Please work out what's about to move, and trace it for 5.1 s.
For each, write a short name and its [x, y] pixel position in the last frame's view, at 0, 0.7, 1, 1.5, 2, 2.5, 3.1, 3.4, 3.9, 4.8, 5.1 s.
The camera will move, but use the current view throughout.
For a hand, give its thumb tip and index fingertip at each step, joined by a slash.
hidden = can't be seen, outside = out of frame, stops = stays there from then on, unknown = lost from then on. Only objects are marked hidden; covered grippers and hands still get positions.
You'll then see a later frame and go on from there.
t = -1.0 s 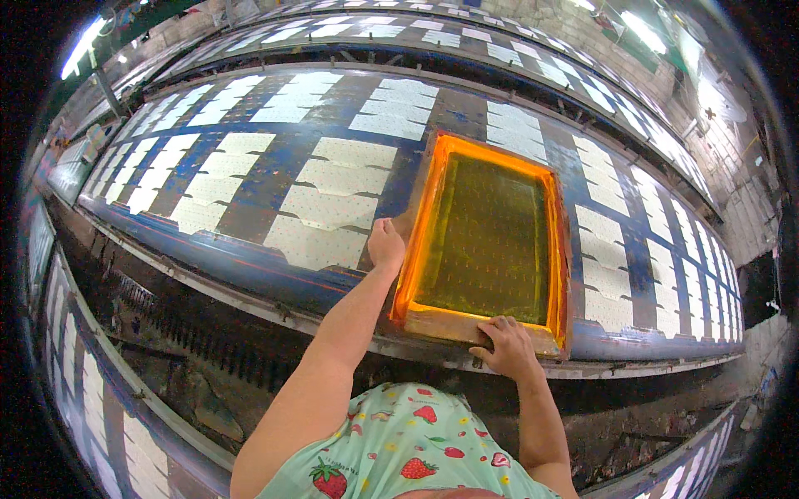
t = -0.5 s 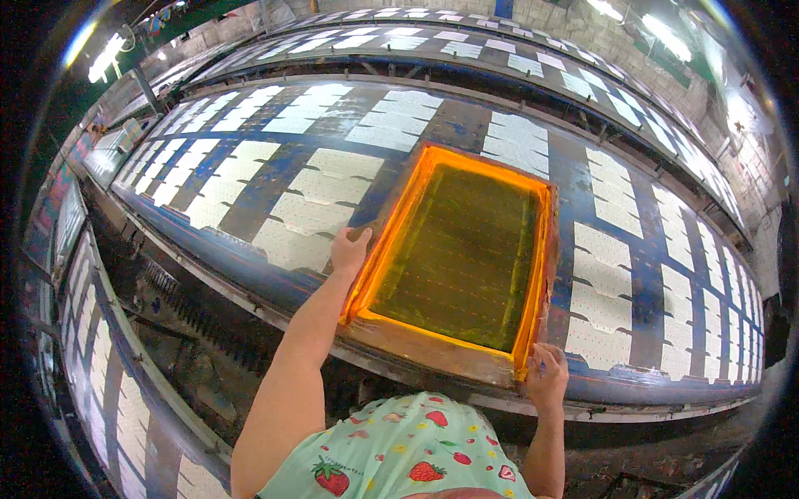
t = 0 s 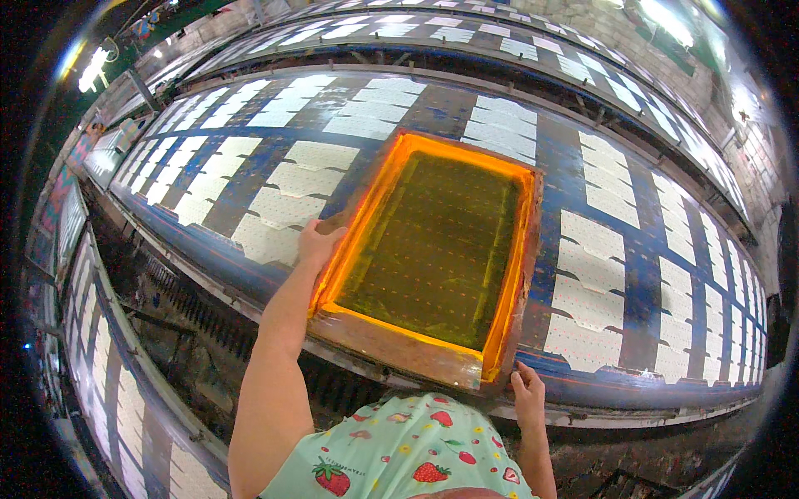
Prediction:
orange screen-printing frame: [429, 249] [426, 248] [425, 247] [426, 247] [426, 248] [424, 246] [424, 247] [426, 248] [430, 248] [494, 260] [555, 269]
wooden squeegee: [397, 349] [397, 349] [397, 349] [397, 349] [397, 349] [397, 349] [397, 349] [397, 349] [397, 349] [458, 359] [524, 376]
left hand: [344, 230]/[322, 225] [348, 234]/[331, 228] [348, 234]/[332, 227] [349, 235]/[334, 226] [350, 234]/[334, 226] [349, 234]/[333, 227] [349, 235]/[333, 229] [348, 234]/[332, 227] [348, 235]/[333, 225] [372, 226]/[359, 217] [442, 247]/[426, 236]
right hand: [514, 373]/[517, 363] [526, 366]/[518, 366] [527, 365]/[518, 366] [528, 362]/[518, 366] [527, 365]/[524, 366] [526, 363]/[521, 365] [525, 364]/[520, 365] [537, 361]/[526, 363] [526, 361]/[515, 364] [570, 359]/[562, 358] [604, 369]/[599, 367]

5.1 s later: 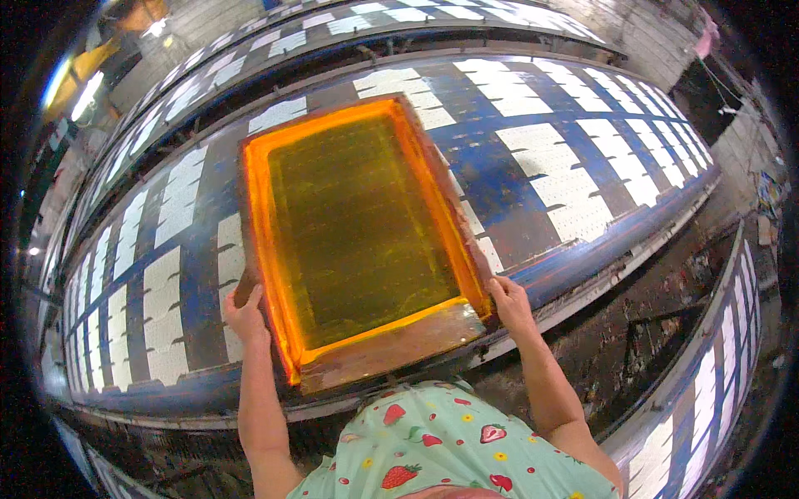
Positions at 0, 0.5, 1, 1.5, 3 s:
orange screen-printing frame: [358, 233] [406, 227] [417, 225] [421, 230] [407, 223]
wooden squeegee: [393, 348] [452, 340] [461, 335] [463, 334] [442, 265]
left hand: [257, 286]/[243, 285] [322, 281]/[302, 281] [333, 275]/[313, 275] [334, 277]/[315, 278] [324, 278]/[322, 270]
right hand: [491, 282]/[488, 281] [544, 269]/[539, 267] [552, 270]/[548, 265] [544, 286]/[541, 268] [455, 264]/[436, 257]

